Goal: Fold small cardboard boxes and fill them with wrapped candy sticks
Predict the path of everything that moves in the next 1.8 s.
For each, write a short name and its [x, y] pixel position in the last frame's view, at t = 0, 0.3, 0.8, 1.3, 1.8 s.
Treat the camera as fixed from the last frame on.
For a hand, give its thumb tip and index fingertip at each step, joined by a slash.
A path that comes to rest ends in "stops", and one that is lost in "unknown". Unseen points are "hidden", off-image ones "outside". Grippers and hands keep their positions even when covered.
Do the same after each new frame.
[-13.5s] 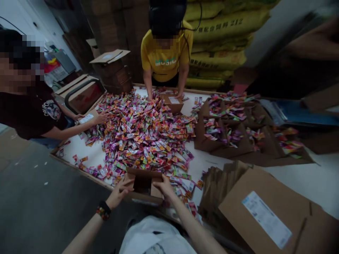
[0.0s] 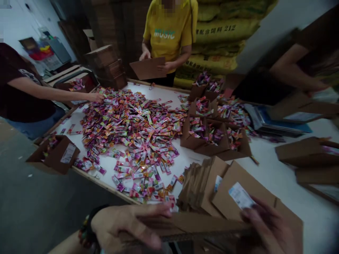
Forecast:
brown cardboard box with white label: [185, 230] [124, 178] [134, 180] [132, 179] [127, 184]
left hand: outside/[163, 244] [96, 182]/[104, 171] [118, 182]/[124, 179] [123, 173]/[111, 160] [131, 195]/[133, 170]
right hand: [243, 212]/[248, 194] [163, 163]/[166, 152] [140, 170]/[159, 166] [139, 175]/[138, 167] [128, 207]/[129, 176]

